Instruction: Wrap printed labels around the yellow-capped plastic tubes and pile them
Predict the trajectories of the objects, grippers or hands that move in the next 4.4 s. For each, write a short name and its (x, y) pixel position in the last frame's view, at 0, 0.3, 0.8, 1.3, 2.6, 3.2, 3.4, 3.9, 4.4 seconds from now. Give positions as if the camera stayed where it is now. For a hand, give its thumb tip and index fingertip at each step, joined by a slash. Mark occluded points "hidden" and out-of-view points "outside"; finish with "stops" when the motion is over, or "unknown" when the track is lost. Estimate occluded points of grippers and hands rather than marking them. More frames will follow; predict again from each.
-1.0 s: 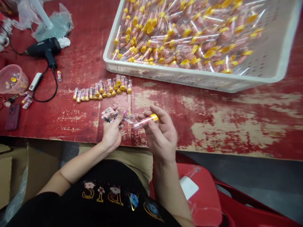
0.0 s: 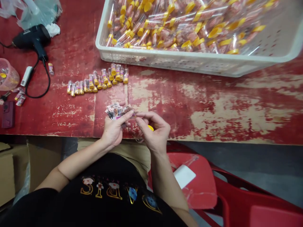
bunch of printed labels: (115, 112) (111, 111) (108, 112) (112, 115) (117, 118) (119, 123) (120, 124) (96, 116) (77, 120)
yellow-capped clear tube: (146, 131) (142, 130) (141, 129) (138, 129) (136, 123) (139, 127) (139, 127) (108, 100) hidden
left hand: (134, 110)/(127, 104) (128, 109)/(121, 103) (120, 106)/(116, 106) (124, 108)/(120, 110) (135, 120)/(130, 118) (138, 125)/(134, 117) (139, 125)/(135, 116) (102, 107)/(103, 106) (83, 115)/(82, 114)
right hand: (140, 118)/(139, 119) (134, 116)/(134, 118) (161, 112)/(149, 122) (157, 117)/(150, 127) (141, 130)/(145, 123) (145, 136)/(151, 132) (145, 135)/(151, 132) (116, 103)/(115, 100) (130, 50)/(124, 47)

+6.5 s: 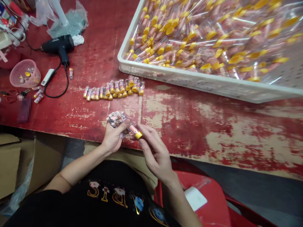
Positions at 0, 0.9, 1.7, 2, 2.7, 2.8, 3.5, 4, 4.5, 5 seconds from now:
bunch of printed labels: (117, 120) (116, 124) (86, 120) (90, 116) (107, 119) (109, 121) (114, 117) (121, 122) (125, 127) (122, 129)
yellow-capped clear tube: (134, 131) (128, 126) hidden hidden hidden hidden hidden hidden hidden hidden
yellow-capped clear tube: hidden hidden hidden hidden (138, 119) (139, 120) (144, 129) (137, 127) (140, 125) (136, 125)
left hand: (132, 120)/(126, 119) (126, 124)/(127, 121) (90, 112)/(89, 112) (95, 106)/(94, 109) (119, 114)/(114, 115) (123, 117)/(116, 119) (126, 113)/(122, 116) (136, 120)/(129, 127) (144, 134)/(135, 135) (142, 134)/(131, 137)
right hand: (140, 141)/(139, 124) (136, 134)/(138, 127) (136, 55)/(134, 57) (132, 55)/(137, 62) (125, 115)/(128, 114) (126, 114)/(128, 118) (139, 133)/(140, 123) (140, 137)/(146, 122) (145, 134)/(150, 127) (143, 133)/(147, 129)

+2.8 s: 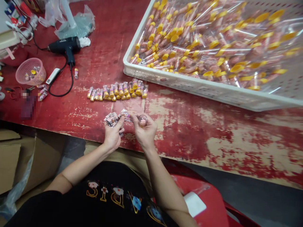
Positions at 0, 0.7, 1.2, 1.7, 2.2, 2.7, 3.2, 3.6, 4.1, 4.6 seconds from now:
bunch of printed labels: (113, 120) (119, 117) (125, 121) (129, 127) (127, 128) (108, 124) (88, 119) (103, 119) (117, 108) (114, 107)
yellow-capped clear tube: (143, 121) (148, 130) (142, 127) (144, 125) (141, 125) (117, 109) hidden hidden hidden hidden
left hand: (127, 117)/(120, 119) (131, 113)/(126, 117) (141, 121)/(133, 127) (149, 134)/(138, 135) (147, 134)/(135, 137) (115, 119)/(117, 120) (93, 112)/(92, 108) (116, 117)/(110, 113) (129, 102)/(122, 107) (126, 102)/(122, 106)
right hand: (130, 115)/(131, 119) (143, 134)/(145, 124) (143, 138)/(150, 123) (149, 135)/(154, 127) (147, 134)/(152, 129) (124, 114)/(122, 111) (98, 119)/(102, 118) (119, 118)/(120, 122) (139, 102)/(135, 107) (161, 52)/(165, 62)

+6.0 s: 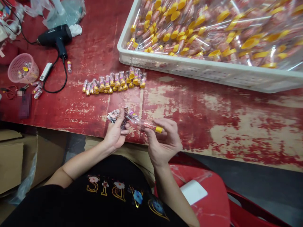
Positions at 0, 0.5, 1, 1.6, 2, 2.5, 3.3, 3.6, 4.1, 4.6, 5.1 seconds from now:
bunch of printed labels: (115, 117) (116, 117) (119, 120) (116, 120) (112, 119) (111, 122) (94, 117) (93, 112) (104, 107) (103, 105) (109, 108)
yellow-capped clear tube: (152, 127) (137, 129) (136, 124) (133, 122) (130, 125) (131, 128) (112, 84) hidden hidden hidden hidden
yellow-capped clear tube: hidden hidden hidden hidden hidden hidden hidden hidden hidden (174, 50) (158, 116)
left hand: (128, 109)/(125, 116) (131, 114)/(126, 119) (134, 117)/(130, 126) (129, 117)/(124, 125) (124, 113)/(123, 118) (123, 117)/(123, 114) (100, 115)/(98, 113) (102, 109)/(98, 104) (114, 102)/(109, 101) (113, 97)/(108, 98) (120, 103)/(116, 100)
right hand: (145, 129)/(153, 123) (145, 138)/(145, 130) (140, 137)/(144, 128) (140, 129)/(141, 122) (137, 131)/(138, 124) (138, 135)/(140, 131) (110, 82)/(109, 83) (105, 111)/(109, 108) (129, 97)/(129, 105) (157, 58)/(159, 54) (155, 120)/(160, 111)

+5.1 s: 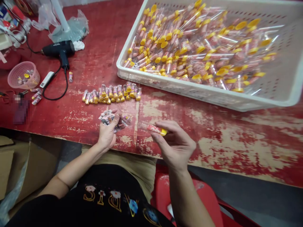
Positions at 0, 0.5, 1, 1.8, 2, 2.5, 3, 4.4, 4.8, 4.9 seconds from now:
bunch of printed labels: (109, 119) (111, 120) (113, 121) (117, 124) (120, 128) (122, 129) (123, 127) (117, 124) (111, 122) (113, 121)
yellow-capped clear tube: (154, 129) (150, 134) (146, 134) (137, 137) (134, 130) (136, 130) (146, 113) (144, 95) stops
yellow-capped clear tube: hidden hidden hidden hidden hidden hidden hidden hidden (185, 59) (148, 109)
left hand: (120, 115)/(116, 111) (124, 118)/(119, 111) (125, 119)/(122, 114) (131, 125)/(126, 120) (137, 133)/(132, 129) (139, 138)/(130, 118) (133, 125)/(130, 118) (126, 122)/(122, 120) (123, 119)/(117, 116) (124, 118)/(118, 116)
right hand: (152, 132)/(156, 125) (147, 139)/(154, 130) (148, 141)/(151, 131) (142, 146)/(144, 137) (138, 142)/(142, 131) (140, 138)/(143, 133) (151, 116)/(151, 113) (177, 68)/(178, 69) (160, 80)/(157, 83) (139, 105)/(141, 104)

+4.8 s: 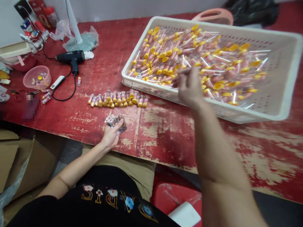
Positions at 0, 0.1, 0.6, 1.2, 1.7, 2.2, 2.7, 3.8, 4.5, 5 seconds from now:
bunch of printed labels: (115, 122) (116, 121) (115, 125) (114, 124) (121, 125) (124, 129) (116, 127) (82, 122) (99, 120) (114, 115)
yellow-capped clear tube: (184, 71) (150, 113) (141, 129) (140, 132) (137, 133) (137, 130) (128, 125) (99, 103) hidden hidden
left hand: (126, 120)/(120, 118) (127, 120)/(121, 117) (123, 121)/(125, 121) (125, 119)/(119, 124) (135, 125)/(128, 128) (141, 137)/(133, 125) (131, 130)/(126, 125) (83, 115)/(85, 116) (101, 113)/(105, 114) (125, 111)/(120, 113)
right hand: (161, 88)/(159, 91) (141, 109)/(143, 108) (132, 125)/(133, 126) (138, 135)/(141, 125) (139, 142)/(140, 130) (142, 139)/(144, 131) (134, 134)/(135, 127) (96, 103)/(94, 102) (106, 116)/(110, 120) (126, 116)/(124, 113)

